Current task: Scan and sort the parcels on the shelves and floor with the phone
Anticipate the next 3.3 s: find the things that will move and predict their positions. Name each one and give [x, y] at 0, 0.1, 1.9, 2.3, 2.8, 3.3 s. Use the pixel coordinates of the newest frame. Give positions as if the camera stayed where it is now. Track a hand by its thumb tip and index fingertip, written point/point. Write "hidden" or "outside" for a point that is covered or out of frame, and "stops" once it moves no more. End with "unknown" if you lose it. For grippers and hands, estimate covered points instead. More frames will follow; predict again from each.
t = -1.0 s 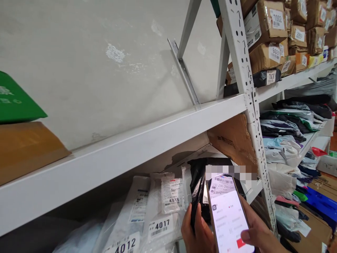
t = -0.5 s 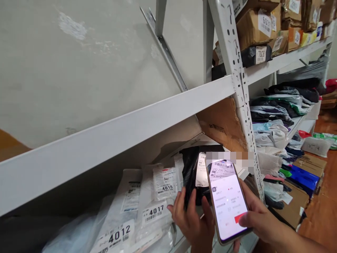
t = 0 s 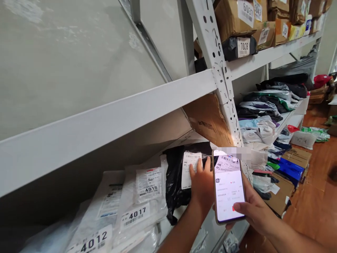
smartphone: [229, 186] [231, 185] [198, 191] [200, 188] [210, 190] [232, 188]
black plastic mailer bag: [183, 175] [183, 175] hidden [179, 173] [184, 171] [191, 170]
right hand: [231, 208]/[226, 171] [232, 207]/[226, 173] [201, 204]/[190, 174] [204, 201]/[196, 170] [216, 219]/[207, 169] [235, 209]/[229, 171]

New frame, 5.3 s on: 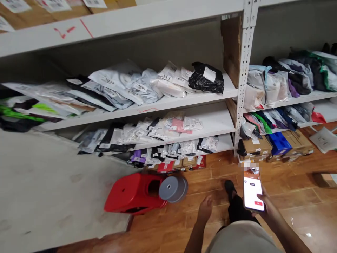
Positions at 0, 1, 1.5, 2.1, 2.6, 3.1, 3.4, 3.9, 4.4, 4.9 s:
smartphone: [253, 188] outside hidden hidden hidden hidden hidden hidden hidden hidden
left hand: [218, 197]/[216, 197] outside unknown

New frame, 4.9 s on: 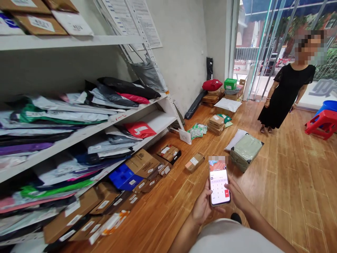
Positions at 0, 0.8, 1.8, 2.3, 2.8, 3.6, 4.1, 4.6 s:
smartphone: [219, 181] [217, 182] [224, 181] [258, 186] [273, 168] [262, 138] [255, 137] [249, 142]
left hand: [212, 189]/[213, 172] [213, 188]/[212, 173] [217, 195]/[219, 171] [250, 178]/[250, 177] [244, 165]/[241, 165] [234, 140]/[232, 142] unknown
right hand: [224, 186]/[219, 175] [221, 190]/[218, 174] [226, 181]/[223, 175] [266, 186]/[254, 178] [281, 161]/[267, 162] [262, 136]/[261, 137] [256, 135]/[254, 137] [250, 140]/[248, 141]

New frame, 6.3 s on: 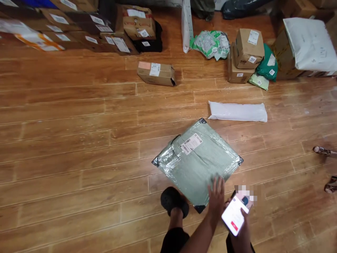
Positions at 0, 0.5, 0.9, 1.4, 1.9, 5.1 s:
smartphone: [237, 212] [250, 216] [206, 191] [158, 164] [147, 168] [244, 165]
large green wrapped box: [197, 163] [170, 165] [159, 160] [146, 156] [143, 160] [158, 144]
left hand: [223, 190]/[219, 177] [158, 193]/[160, 190] unknown
right hand: [240, 209]/[231, 203] [250, 209]/[242, 206] unknown

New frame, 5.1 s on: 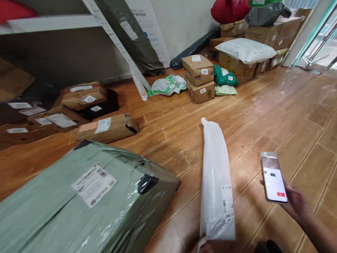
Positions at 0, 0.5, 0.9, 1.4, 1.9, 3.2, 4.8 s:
smartphone: [274, 179] [253, 220] [263, 209] [262, 205] [234, 219] [222, 217] [256, 200]
long white padded mailer: hidden [213, 181] [219, 199] [245, 215] [244, 211] [244, 211] [212, 172]
right hand: [284, 180]/[270, 168] [263, 231]/[248, 202] [272, 218]/[261, 192] [272, 215]/[259, 191] [242, 225]/[228, 207] [234, 239]/[218, 206] [268, 216]/[253, 185]

